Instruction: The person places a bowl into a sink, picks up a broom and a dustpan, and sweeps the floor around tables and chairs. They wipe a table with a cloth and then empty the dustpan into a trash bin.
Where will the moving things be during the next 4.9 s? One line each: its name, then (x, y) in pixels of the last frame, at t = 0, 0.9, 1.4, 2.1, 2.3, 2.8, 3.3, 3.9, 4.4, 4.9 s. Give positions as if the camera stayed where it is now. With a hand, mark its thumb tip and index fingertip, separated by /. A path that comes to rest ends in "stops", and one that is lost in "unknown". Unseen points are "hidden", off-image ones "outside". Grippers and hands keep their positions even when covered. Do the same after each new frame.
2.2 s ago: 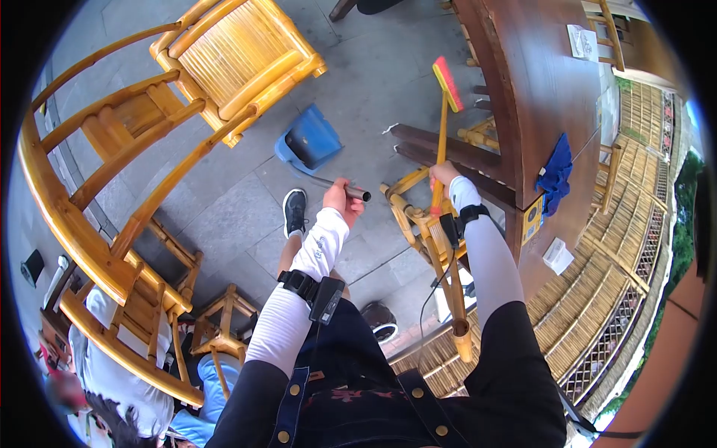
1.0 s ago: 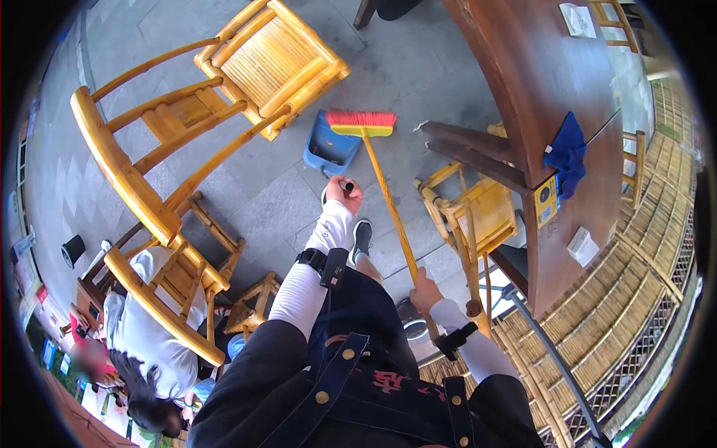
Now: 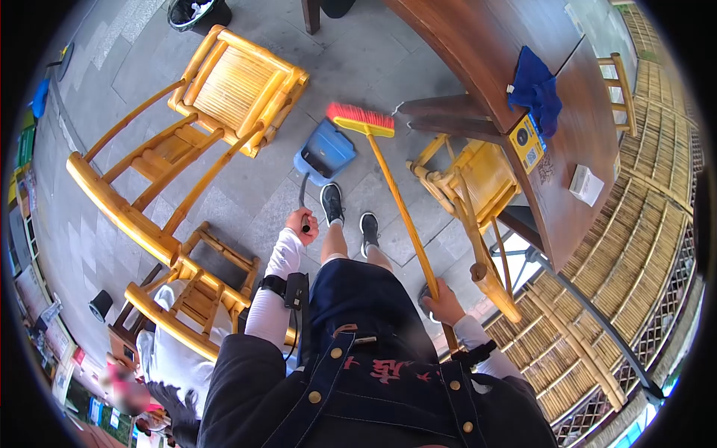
broom with red bristles and yellow handle: (395, 196) (395, 216) (369, 316) (253, 297) (245, 301) (240, 304) (220, 301) (190, 259) (180, 235) (149, 209)
blue long-handled dustpan: (325, 153) (345, 169) (322, 187) (225, 259) (216, 253) (219, 242) (203, 242) (212, 187) (231, 163) (211, 148)
yellow bamboo chair: (199, 129) (199, 129) (199, 129) (199, 129) (181, 127) (186, 120) (236, 80) (368, 39) (375, 68) (375, 68)
dark blue cloth: (536, 92) (536, 92) (536, 92) (536, 92) (536, 92) (536, 92) (536, 92) (536, 92) (541, 100) (445, 14)
left hand: (312, 210)/(305, 216) (346, 195)/(341, 201) (330, 249)/(332, 256) (239, 288)/(241, 287) (231, 291)/(233, 291) (227, 293)/(229, 294) (206, 288)/(207, 289) (182, 261)/(182, 260) (169, 229)/(173, 227) (131, 222)/(137, 214)
right hand: (430, 299)/(435, 285) (420, 303)/(419, 295) (413, 372)/(408, 357) (136, 289)/(125, 253) (116, 223)/(111, 183) (104, 212)/(109, 186) (144, 7)/(168, 3) (323, 68)/(336, 29) (561, 103)/(567, 103) outside

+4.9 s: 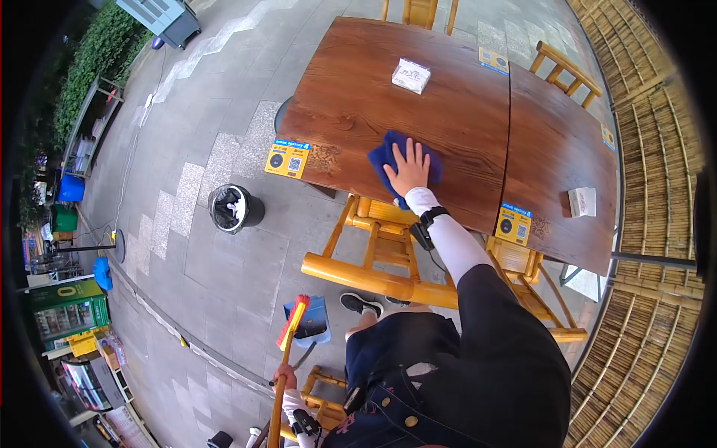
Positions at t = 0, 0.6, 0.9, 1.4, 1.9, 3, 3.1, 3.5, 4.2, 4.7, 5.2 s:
broom with red bristles and yellow handle: (283, 364) (212, 320) (191, 293) (170, 251) (158, 273) (148, 346) (130, 349) (113, 342) (98, 274) (82, 212) (74, 185)
blue long-handled dustpan: (310, 321) (234, 286) (219, 271) (200, 225) (160, 235) (138, 339) (122, 342) (110, 345) (95, 261) (81, 198) (74, 173)
dark blue cloth: (403, 166) (472, 182) (327, 134) (375, 42) (297, 163) hidden hidden (133, 247) (157, 199) (112, 178) (97, 156)
left hand: (273, 373)/(275, 368) (200, 332)/(203, 330) (175, 303)/(177, 303) (154, 260)/(156, 261) (152, 263)/(155, 260) (146, 351)/(144, 349) (126, 349)/(128, 349) (111, 344)/(112, 342) (96, 273)/(96, 273) (80, 210)/(80, 210) (72, 184)/(73, 184)
right hand: (392, 166)/(401, 146) (441, 168)/(456, 156) (304, 124)/(302, 109) (346, 31)/(353, 22) (251, 158)/(249, 156) (164, 237)/(169, 233) (147, 242)/(151, 239) (115, 262)/(118, 260) (130, 203)/(133, 206) (92, 177)/(94, 178) (122, 158)/(123, 159)

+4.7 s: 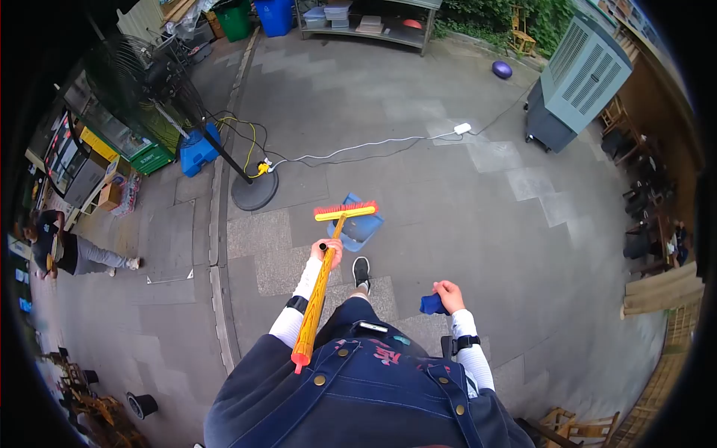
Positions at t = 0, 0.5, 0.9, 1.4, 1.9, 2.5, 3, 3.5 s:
broom with red bristles and yellow handle: (329, 255) (339, 104) (330, 55) (317, 10) outside outside outside outside
blue long-handled dustpan: (357, 226) (362, 86) (341, 43) (313, 19) (283, 9) outside outside outside
dark blue cloth: (432, 304) (425, 140) (412, 62) outside outside outside hidden hidden
left hand: (328, 239)/(328, 240) (338, 95)/(339, 96) (327, 50)/(327, 50) (311, 24)/(312, 24) (283, 16)/(285, 16) outside outside outside
right hand: (437, 286)/(436, 294) (460, 283)/(461, 290) (404, 58)/(402, 60) outside outside outside outside outside

